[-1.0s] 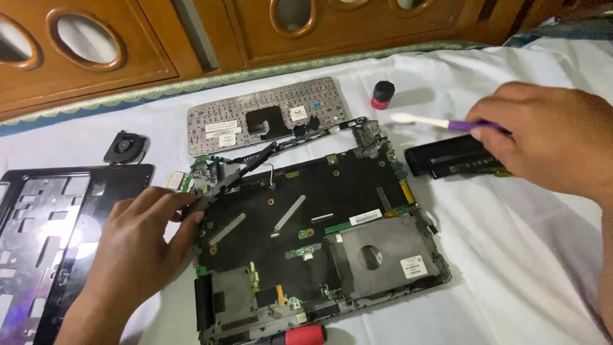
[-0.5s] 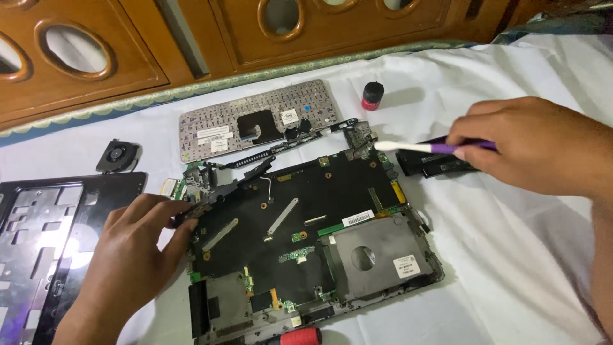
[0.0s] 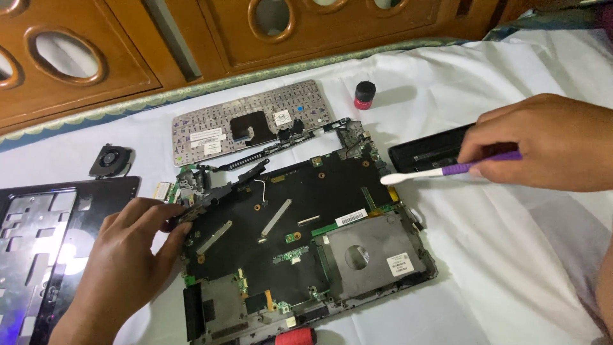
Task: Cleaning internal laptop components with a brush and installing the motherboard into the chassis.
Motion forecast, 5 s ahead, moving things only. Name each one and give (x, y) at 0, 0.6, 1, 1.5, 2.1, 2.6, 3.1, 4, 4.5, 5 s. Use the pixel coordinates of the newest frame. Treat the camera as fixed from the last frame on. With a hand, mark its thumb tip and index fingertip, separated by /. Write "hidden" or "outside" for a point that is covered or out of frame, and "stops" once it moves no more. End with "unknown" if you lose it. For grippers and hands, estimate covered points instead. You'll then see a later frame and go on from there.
purple and white toothbrush: (444, 171) (467, 199) (470, 189) (386, 201) (384, 195) (433, 202) (464, 229) (384, 266) (405, 267) (398, 197)
black plastic speaker bar with white wire: (218, 194) (221, 193) (225, 202) (223, 203) (224, 204) (224, 205) (227, 202) (238, 201) stops
left hand: (185, 229)/(182, 211) (182, 229)/(180, 210) (188, 234)/(189, 215) (188, 234)/(187, 216) (189, 235)/(189, 217) (188, 236)/(189, 216) (189, 234)/(189, 217) (195, 228)/(196, 210) stops
right hand: (480, 171)/(467, 170) (499, 193)/(486, 203) (511, 186)/(490, 191) (413, 227)/(423, 217) (403, 223)/(422, 214) (455, 207)/(439, 202) (478, 227)/(466, 231) (404, 265)/(393, 256) (425, 265)/(413, 255) (412, 199)/(405, 191)

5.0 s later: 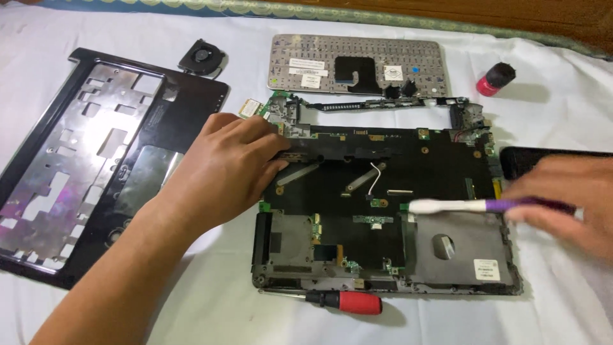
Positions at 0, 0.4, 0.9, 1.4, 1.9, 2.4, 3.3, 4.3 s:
purple and white toothbrush: (487, 205) (468, 177) (485, 173) (497, 147) (472, 148) (400, 132) (329, 116) (415, 181)
black plastic speaker bar with white wire: (333, 150) (334, 150) (333, 151) (330, 150) (325, 175) (335, 228) (319, 208) (316, 216)
left hand: (286, 163)/(289, 145) (284, 165)/(287, 147) (282, 166)/(287, 145) (281, 165)/(287, 146) (275, 171)/(288, 151) (280, 213)/(290, 222) (267, 198)/(267, 213) (283, 204)/(282, 198)
right hand: (507, 213)/(496, 202) (489, 187)/(478, 174) (503, 183)/(496, 174) (515, 150)/(511, 144) (501, 162)/(484, 146) (421, 137)/(406, 128) (350, 127)/(347, 120) (440, 188)/(423, 164)

